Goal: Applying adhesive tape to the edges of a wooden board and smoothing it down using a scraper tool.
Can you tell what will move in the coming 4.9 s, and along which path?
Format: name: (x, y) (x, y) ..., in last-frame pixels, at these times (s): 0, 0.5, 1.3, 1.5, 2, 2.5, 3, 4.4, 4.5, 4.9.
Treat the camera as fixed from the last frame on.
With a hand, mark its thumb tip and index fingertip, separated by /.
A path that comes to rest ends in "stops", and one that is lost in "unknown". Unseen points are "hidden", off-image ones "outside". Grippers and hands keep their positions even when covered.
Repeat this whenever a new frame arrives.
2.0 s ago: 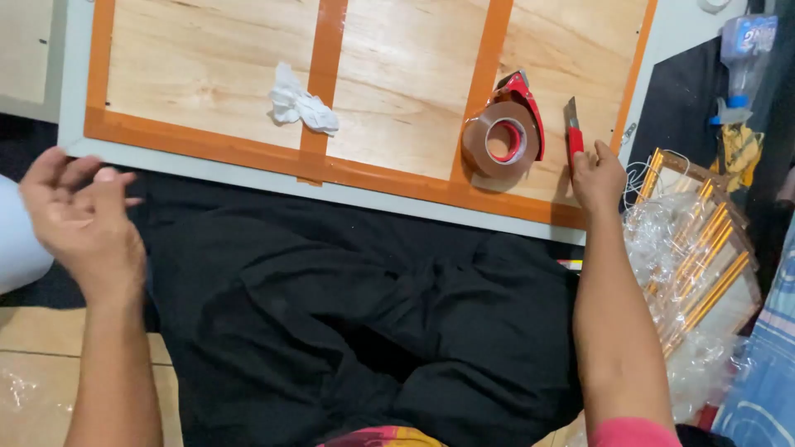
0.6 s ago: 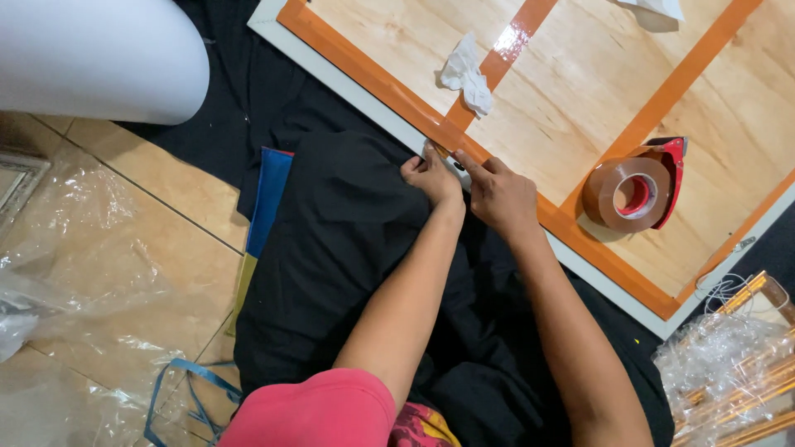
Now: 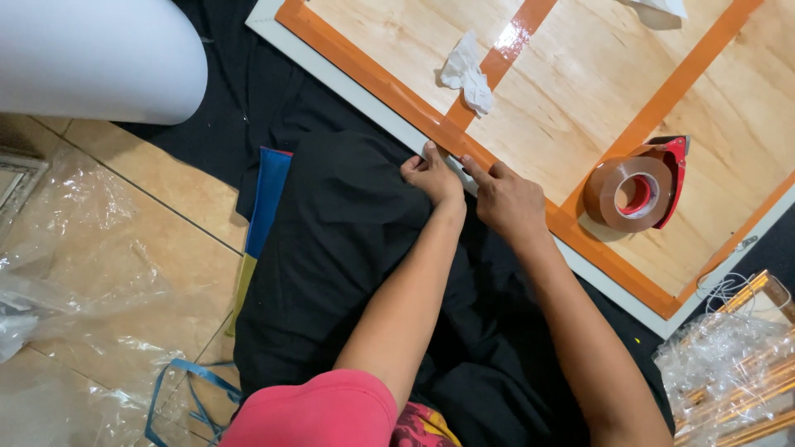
red utility knife: (465, 166) (548, 207) (463, 186) (461, 186) (453, 186) (471, 173) (531, 152) (558, 153) stops
small crumpled white tissue: (466, 75) (466, 75) (466, 75) (466, 75) (466, 75) (466, 75) (475, 71) (334, 36) (297, 0) outside
left hand: (431, 141)/(418, 158) (445, 167)/(421, 153) (438, 134)/(435, 50) (444, 144)/(436, 52) (440, 143)/(431, 55) (464, 126)/(451, 54) (451, 67)/(429, 86) (249, 17)/(251, 22) (246, 19)/(246, 37) (277, 35)/outside
right hand: (486, 184)/(464, 162) (558, 222)/(556, 206) (475, 194)/(466, 205) (472, 192)/(462, 203) (466, 190)/(452, 193) (487, 179)/(469, 182) (535, 164)/(527, 161) (342, 56)/(331, 49) (306, 26)/(295, 20) (284, 20)/(276, 5)

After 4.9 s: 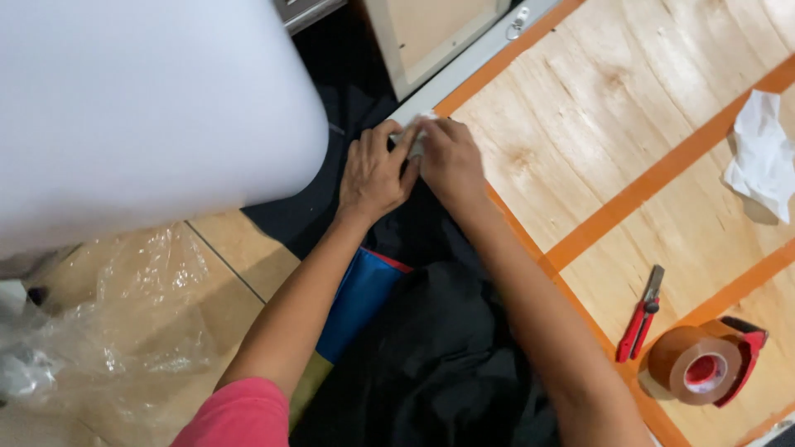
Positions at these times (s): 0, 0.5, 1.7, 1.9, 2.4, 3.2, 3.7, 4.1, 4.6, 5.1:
small crumpled white tissue: (425, 120) (445, 147) (485, 195) (577, 311) (590, 335) (627, 364) (636, 399) (666, 433) outside (671, 446)
left hand: (418, 158)/(417, 123) (421, 158)/(434, 119) (423, 160)/(438, 122) (425, 161)/(440, 125) (498, 200)/(481, 141) (597, 305)/(603, 282) (611, 351)/(639, 283) (596, 362)/(624, 289) (583, 351)/(624, 286) (592, 355)/(631, 289)
right hand: (424, 140)/(421, 125) (445, 161)/(445, 158) (487, 204)/(491, 208) (584, 315)/(586, 323) (591, 350)/(593, 348) (631, 389)/(628, 388) (650, 420)/(645, 415) (669, 446)/(672, 442) outside outside

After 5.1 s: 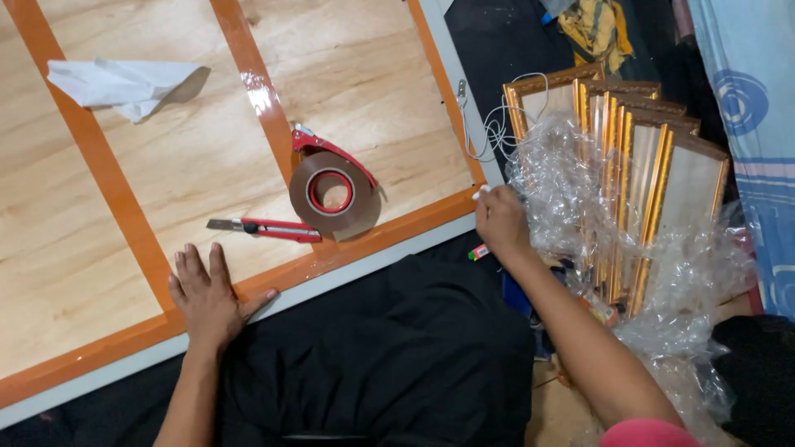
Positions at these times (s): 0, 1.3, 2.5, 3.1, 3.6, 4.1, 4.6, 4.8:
small crumpled white tissue: (482, 192) (282, 280) (472, 191) (415, 210) (442, 199) (424, 204) stops
left hand: (277, 295)/(214, 243) (47, 277)/(83, 251) (130, 249)/(147, 250) (122, 250)/(139, 248) (114, 253)/(137, 249) (150, 269)/(155, 247) (154, 283)/(158, 259) (155, 280)/(161, 259)
right hand: (480, 199)/(480, 197) (289, 291)/(285, 289) (474, 195)/(479, 200) (419, 216)/(423, 217) (445, 204)/(446, 203) (433, 209)/(442, 212) stops

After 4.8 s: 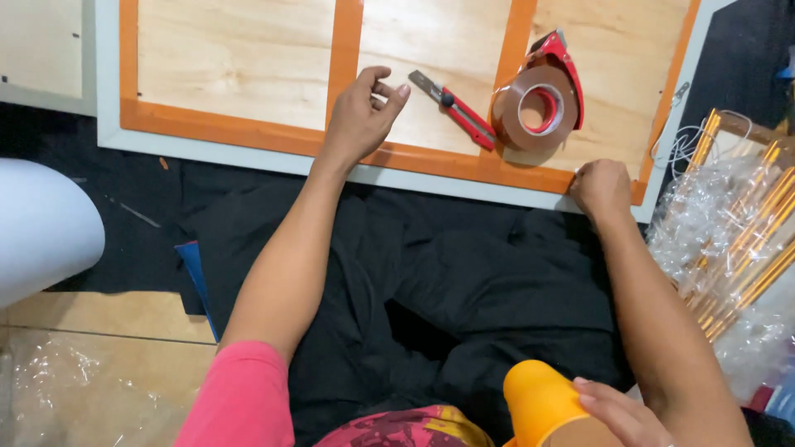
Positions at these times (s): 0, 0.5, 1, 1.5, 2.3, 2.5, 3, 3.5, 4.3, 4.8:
red utility knife: (456, 108) (456, 108) (456, 108) (489, 57) (487, 45) (486, 66) stops
small crumpled white tissue: (578, 171) (507, 165) (427, 158) (464, 70) (436, 117) (429, 129) (412, 158) (447, 165) (402, 149) (342, 157)
left hand: (405, 88)/(391, 75) (447, 170)/(446, 112) (345, 111)/(328, 82) (370, 102)/(356, 43) (370, 98)/(374, 32) (372, 94)/(375, 33) (375, 99)/(375, 25) (376, 98)/(374, 24) (338, 118)/(340, 45) (331, 122)/(337, 48)
right hand: (586, 181)/(586, 184) (568, 180)/(566, 181) (443, 180)/(425, 156) (466, 80)/(473, 89) (460, 62)/(458, 50) (420, 116)/(411, 103) (421, 174)/(411, 159) (459, 187)/(446, 175) (406, 173)/(399, 157) (354, 186)/(347, 161)

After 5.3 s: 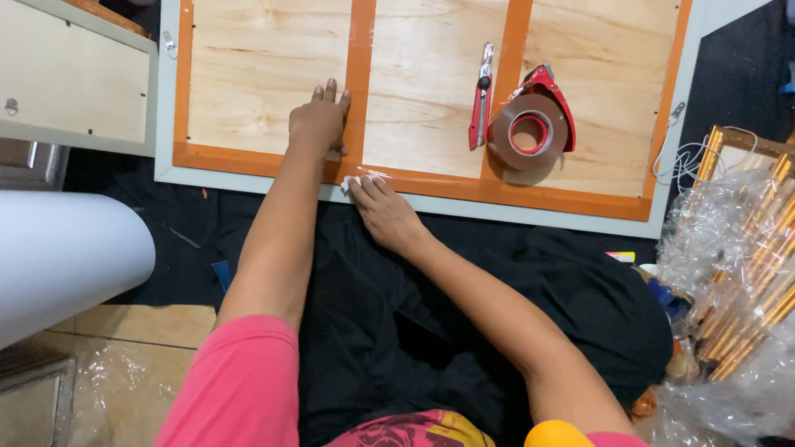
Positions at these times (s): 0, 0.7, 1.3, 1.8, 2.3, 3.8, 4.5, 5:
small crumpled white tissue: (353, 184) (619, 199) (563, 194) (391, 184) (358, 170) (178, 129) (365, 144) (366, 144)
left hand: (344, 151)/(347, 91) (343, 152)/(347, 91) (342, 153)/(348, 91) (343, 156)/(347, 93) (345, 177)/(352, 166) (182, 152)/(183, 151) (353, 157)/(354, 160) (353, 160)/(354, 163)
right hand: (362, 208)/(348, 183) (604, 239)/(614, 197) (546, 241)/(556, 194) (392, 230)/(371, 185) (365, 204)/(347, 186) (400, 175)/(409, 110) (403, 175)/(419, 118) (413, 176)/(428, 134)

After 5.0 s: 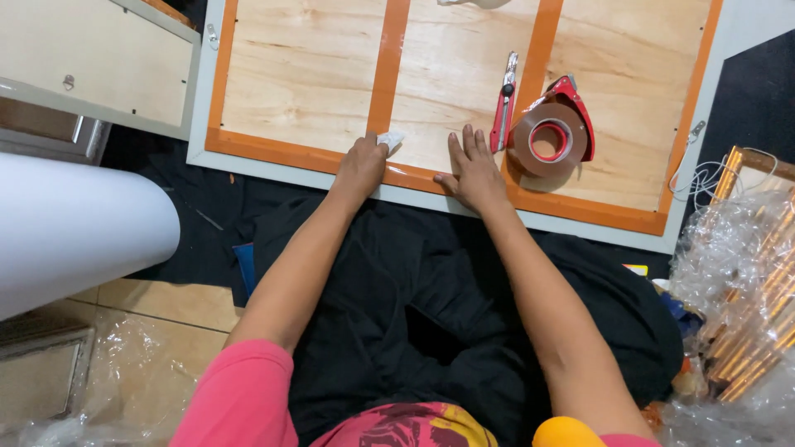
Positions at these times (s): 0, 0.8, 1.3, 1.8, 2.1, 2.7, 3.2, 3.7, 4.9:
small crumpled white tissue: (390, 142) (497, 176) (522, 193) (622, 200) (507, 149) (513, 102) (516, 98) (492, 163) (423, 144)
left hand: (376, 156)/(377, 159) (484, 189)/(483, 191) (475, 179)/(463, 130) (466, 169)/(462, 136) (462, 138)/(460, 140) (459, 132)/(460, 138) (459, 137)/(458, 139) (462, 141)/(460, 141) (408, 179)/(410, 144)
right hand: (433, 175)/(451, 136) (538, 181)/(536, 166) (524, 207)/(520, 201) (611, 216)/(619, 214) (512, 183)/(507, 156) (504, 140)/(512, 107) (506, 134)/(516, 105) (484, 201)/(492, 178) (421, 183)/(411, 152)

